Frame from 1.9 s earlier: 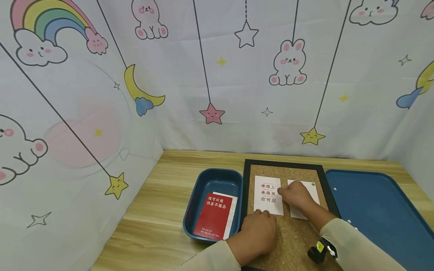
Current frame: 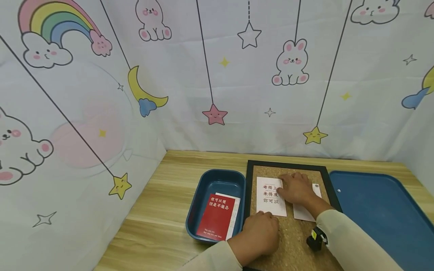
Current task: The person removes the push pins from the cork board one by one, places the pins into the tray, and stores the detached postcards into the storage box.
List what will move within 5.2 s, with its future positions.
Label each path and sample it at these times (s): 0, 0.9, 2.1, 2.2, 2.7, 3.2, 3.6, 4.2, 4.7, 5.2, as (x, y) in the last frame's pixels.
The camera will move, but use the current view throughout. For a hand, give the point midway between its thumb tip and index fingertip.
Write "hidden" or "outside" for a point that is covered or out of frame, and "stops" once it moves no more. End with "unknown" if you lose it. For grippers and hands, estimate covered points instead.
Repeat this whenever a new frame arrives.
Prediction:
left hand: (270, 230) (271, 231) (271, 226) (271, 224) (258, 207) (248, 201) (244, 199) (236, 197) (232, 195) (225, 194)
right hand: (274, 182) (278, 179) (285, 181) (285, 181) (285, 182) (285, 180) (283, 179) (280, 180) (276, 182) (273, 183)

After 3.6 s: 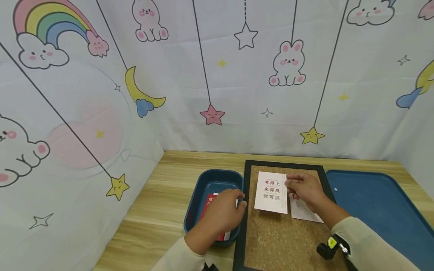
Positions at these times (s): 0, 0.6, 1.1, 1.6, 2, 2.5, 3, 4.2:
white postcard with three lines of large red characters: (271, 191) (267, 193) (264, 197) (260, 198) (257, 198) (254, 200) (250, 201) (242, 202)
left hand: (241, 199) (234, 197) (229, 195) (223, 194) (219, 193) (213, 192) (208, 191) (196, 190)
right hand: (281, 179) (277, 180) (273, 182) (271, 183) (268, 184) (266, 184) (262, 185) (254, 186)

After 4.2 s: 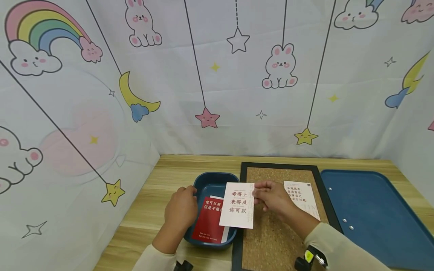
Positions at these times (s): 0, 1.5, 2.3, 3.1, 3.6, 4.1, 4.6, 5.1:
white postcard with three lines of large red characters: (238, 204) (231, 210) (217, 216) stops
left hand: (192, 193) (187, 199) (187, 200) (187, 199) (196, 192) (214, 192) (231, 195) (243, 200)
right hand: (250, 188) (243, 193) (241, 195) (245, 194) (250, 192) (256, 189) (262, 187) (269, 185)

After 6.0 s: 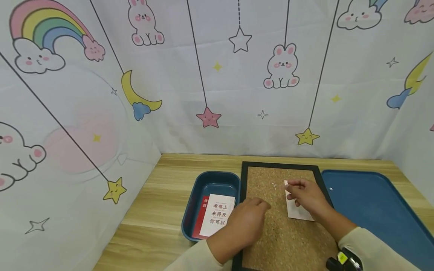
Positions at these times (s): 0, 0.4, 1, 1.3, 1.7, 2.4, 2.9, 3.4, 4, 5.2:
left hand: (261, 210) (267, 214) (278, 220) (282, 222) (286, 224) (286, 224) (288, 225) (288, 228) stops
right hand: (282, 184) (286, 183) (296, 181) (299, 181) (301, 180) (307, 180) (307, 182) (307, 184) stops

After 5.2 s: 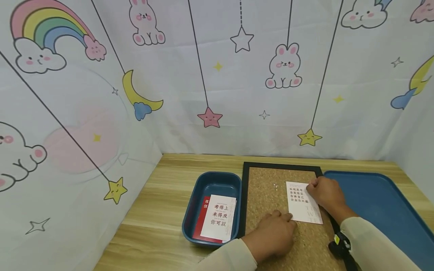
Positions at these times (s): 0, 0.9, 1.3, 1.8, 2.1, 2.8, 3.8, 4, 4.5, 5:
left hand: (288, 231) (289, 232) (288, 232) (288, 232) (288, 232) (288, 232) (287, 222) (283, 214) (277, 211) (273, 208)
right hand: (307, 188) (316, 189) (320, 187) (311, 182) stops

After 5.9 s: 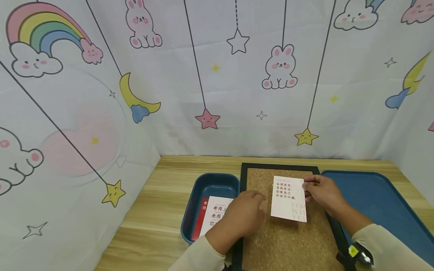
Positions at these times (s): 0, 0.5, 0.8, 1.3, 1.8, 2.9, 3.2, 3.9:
white postcard with four lines of small red text: (289, 198) (283, 199) (279, 201) (277, 202) (272, 203) (263, 205) (262, 204) (259, 205)
left hand: (260, 203) (256, 201) (253, 202) (249, 201) (244, 199) (230, 195) (226, 195) (216, 194)
right hand: (298, 181) (292, 182) (289, 183) (286, 184) (282, 185) (275, 186) (274, 186) (271, 186)

